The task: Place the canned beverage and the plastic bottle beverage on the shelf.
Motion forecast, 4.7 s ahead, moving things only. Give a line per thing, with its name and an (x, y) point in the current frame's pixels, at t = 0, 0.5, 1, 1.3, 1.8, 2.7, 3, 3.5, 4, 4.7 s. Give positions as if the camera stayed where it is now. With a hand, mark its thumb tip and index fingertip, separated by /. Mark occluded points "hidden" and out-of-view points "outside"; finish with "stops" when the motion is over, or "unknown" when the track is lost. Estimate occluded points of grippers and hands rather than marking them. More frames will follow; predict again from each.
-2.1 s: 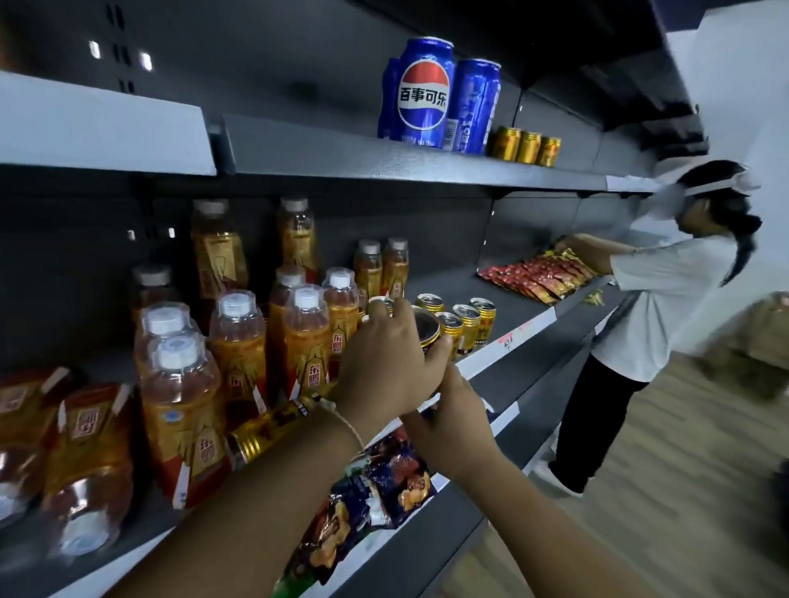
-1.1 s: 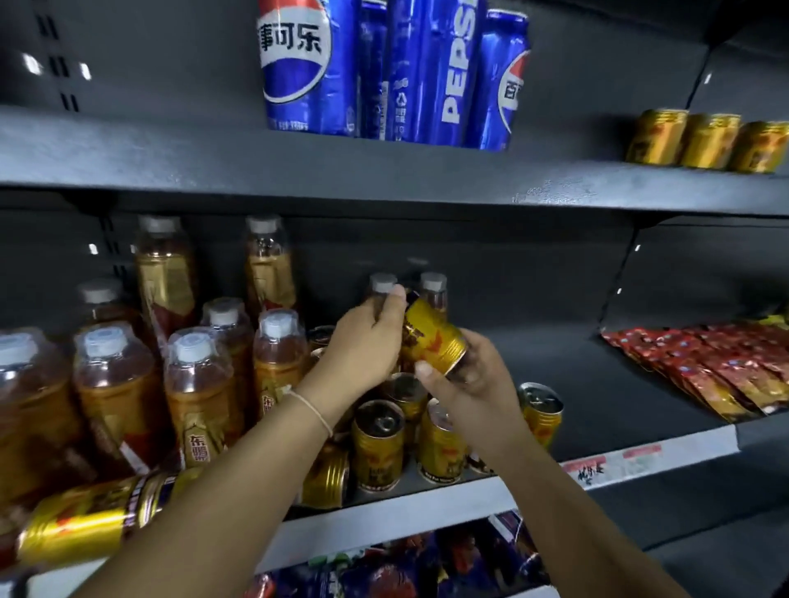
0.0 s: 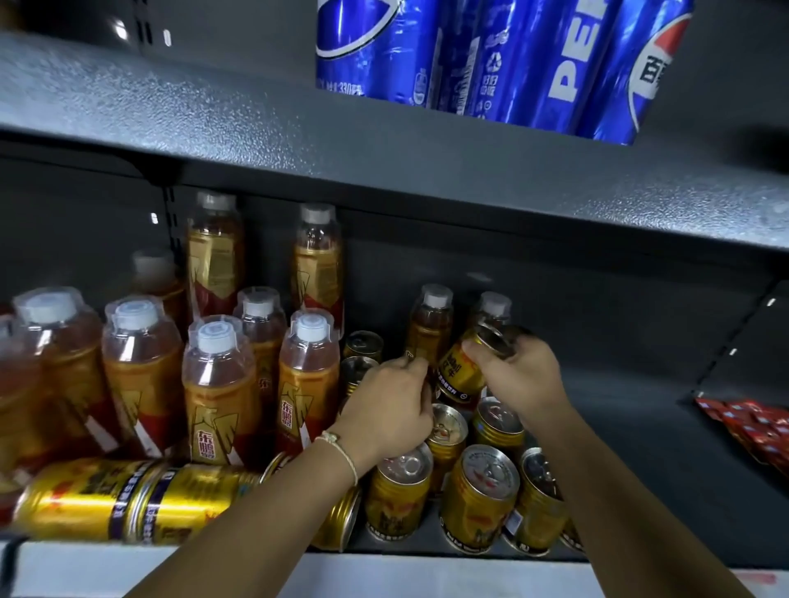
gold drink can: (471, 365) (459, 380) (460, 386) (463, 388) (463, 388) (463, 388) hidden hidden hidden hidden
amber plastic drink bottle: (491, 316) (491, 316) (491, 316) (491, 316) (487, 325) (513, 327) (463, 355) (128, 384) outside outside
left hand: (429, 385)/(428, 370) (428, 385)/(428, 377) (429, 386)/(425, 378) (438, 392)/(428, 372) (440, 394)/(431, 365) (439, 397)/(424, 386) (409, 405)/(412, 377) (139, 566)/(182, 437) outside outside
right hand: (465, 341)/(477, 347) (437, 382)/(458, 381) (439, 376)/(463, 384) (471, 359)/(489, 386) (450, 348)/(478, 353) (492, 362)/(519, 326) (464, 402)/(478, 311) (41, 466)/(118, 321) outside unknown

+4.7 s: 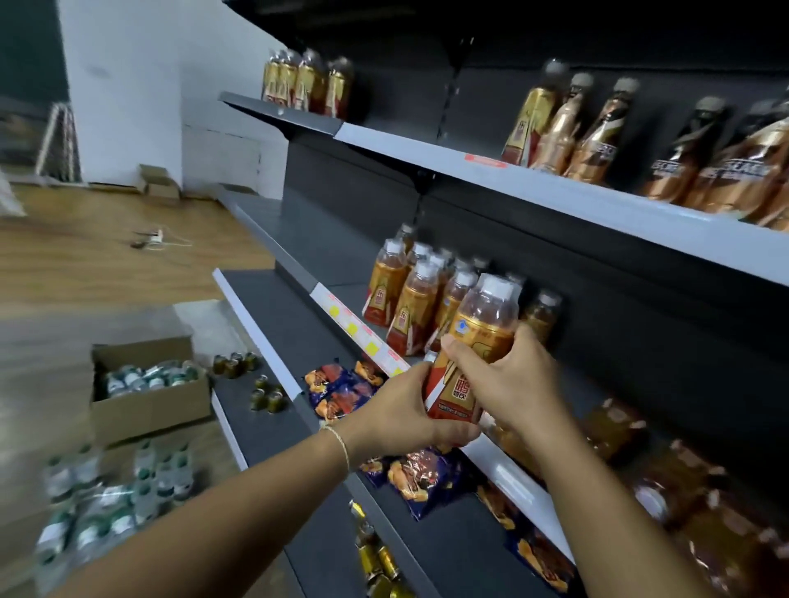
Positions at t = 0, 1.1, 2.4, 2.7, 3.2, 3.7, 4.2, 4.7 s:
amber plastic drink bottle: (472, 351) (340, 261) (382, 258) (381, 256) (375, 244) stops
gold drink can: hidden hidden (395, 270) (395, 270) (403, 268) (413, 267) (412, 274) (411, 282)
left hand: (480, 433)/(455, 384) (336, 280)/(343, 276) (377, 277)/(378, 260) (377, 272)/(369, 266) (385, 262)/(407, 252) (393, 281)/(414, 257) (404, 273)/(412, 270) (395, 282)/(408, 262)
right hand: (445, 339)/(483, 335) (361, 271)/(366, 260) (348, 290)/(372, 270) (347, 295)/(364, 274) (374, 228)/(382, 221) (393, 248)/(395, 240) stops

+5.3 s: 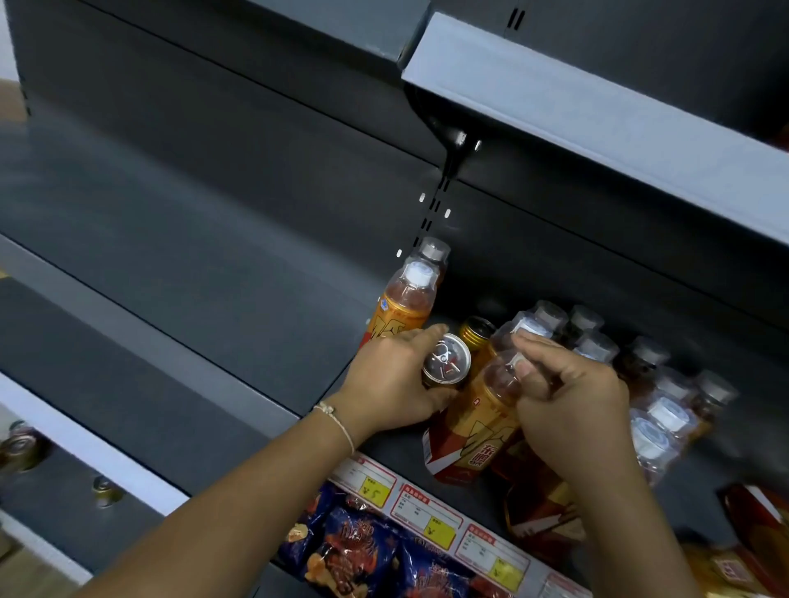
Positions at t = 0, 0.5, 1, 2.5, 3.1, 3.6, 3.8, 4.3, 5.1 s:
gold drink can: (444, 364) (421, 386) (450, 458) hidden outside outside outside outside outside
left hand: (458, 389)/(445, 316) (448, 399)/(417, 364) (496, 471)/(439, 434) unknown
right hand: (523, 369)/(509, 341) (515, 370)/(506, 335) (578, 422)/(542, 365) unknown

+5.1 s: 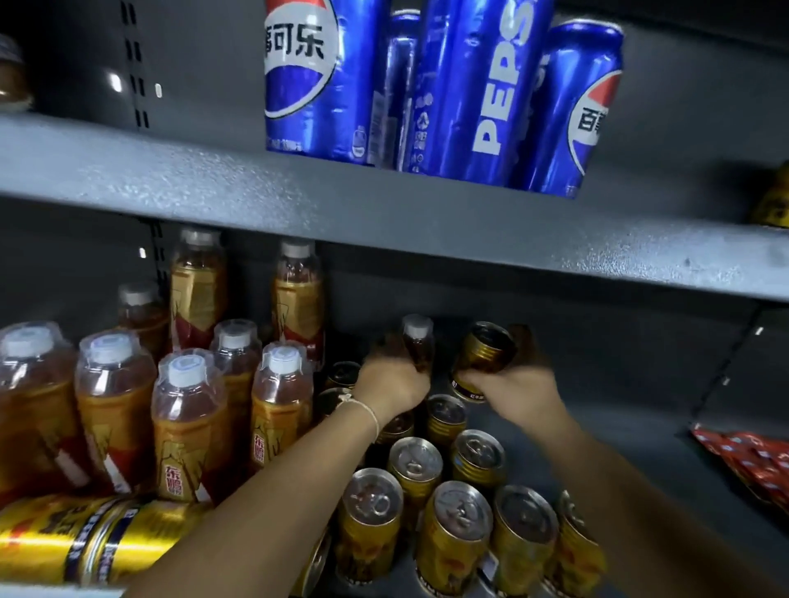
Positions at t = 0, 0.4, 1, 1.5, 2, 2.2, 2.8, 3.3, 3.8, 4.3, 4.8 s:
gold drink can: (482, 359) (486, 379) (475, 399) (467, 404) (478, 402) (470, 401) (446, 419) hidden hidden hidden hidden
amber plastic drink bottle: (417, 345) (418, 344) (416, 346) (412, 345) (415, 345) (412, 345) (420, 313) (398, 331) (175, 412) outside hidden
left hand: (427, 351)/(410, 349) (436, 359)/(402, 336) (430, 359)/(394, 335) (428, 362)/(394, 334) (431, 364)/(395, 335) (432, 362)/(399, 336) (438, 330)/(401, 297) (416, 348)/(392, 321) (114, 378)/(114, 306) outside unknown
right hand: (458, 377)/(490, 345) (461, 385)/(496, 368) (485, 413)/(463, 392) (472, 424)/(469, 399) (476, 430)/(484, 419) (494, 423)/(485, 410) (416, 379)/(427, 339) (379, 391)/(393, 348) (141, 527)/(206, 397) outside unknown

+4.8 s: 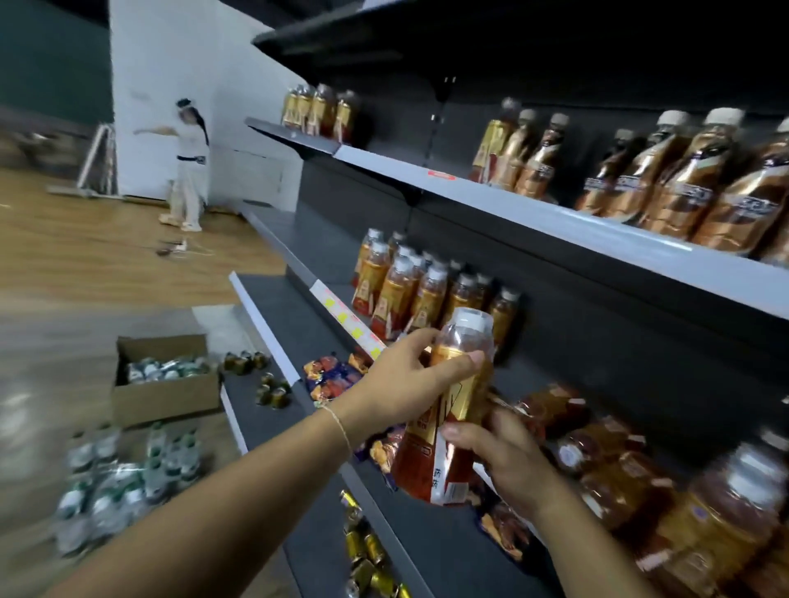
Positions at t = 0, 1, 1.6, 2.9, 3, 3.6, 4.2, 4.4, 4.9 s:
amber plastic drink bottle: (446, 407) (341, 279) (326, 250) (354, 258) stops
left hand: (480, 354)/(467, 347) (366, 263)/(344, 258) (342, 237)/(333, 231) (352, 274)/(347, 257) (345, 276)/(342, 261) (363, 281)/(368, 286) (389, 232)/(397, 244) (395, 237)/(408, 259) (402, 253)/(414, 265)
right hand: (442, 428)/(431, 401) (357, 298)/(358, 304) (345, 301)/(346, 295) (344, 303)/(345, 292) (344, 303)/(347, 294) (351, 306)/(349, 298) (353, 311)/(350, 300) (353, 311)/(348, 295) (383, 237)/(386, 232)

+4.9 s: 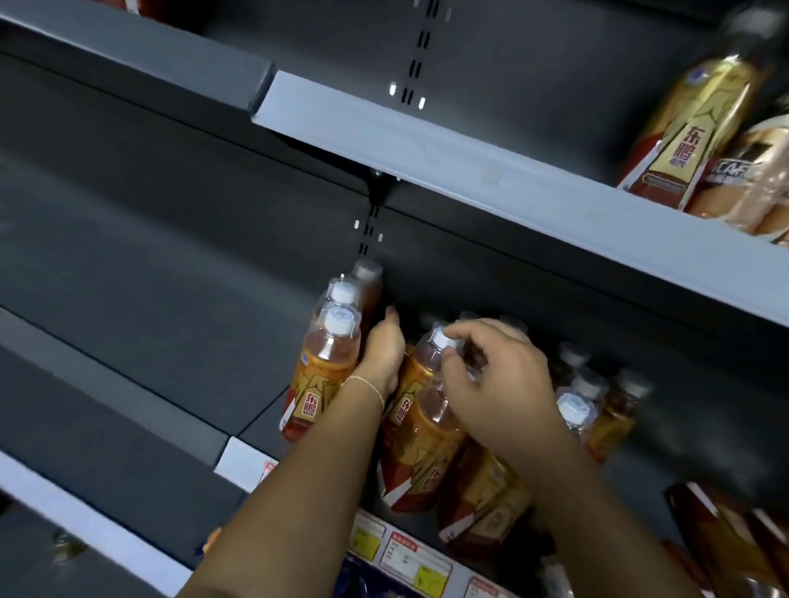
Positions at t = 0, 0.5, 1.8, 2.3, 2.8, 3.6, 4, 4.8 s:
gold drink can: hidden (414, 339) (405, 283) (422, 296) (596, 369) outside outside outside
left hand: (392, 309)/(408, 321) (433, 344)/(414, 333) (430, 289)/(389, 261) (446, 317)/(396, 270) (608, 409)/(570, 311) outside unknown
right hand: (452, 353)/(445, 329) (439, 343)/(426, 312) (458, 336)/(440, 322) (474, 318)/(456, 315) (594, 379)/(613, 402) outside outside outside

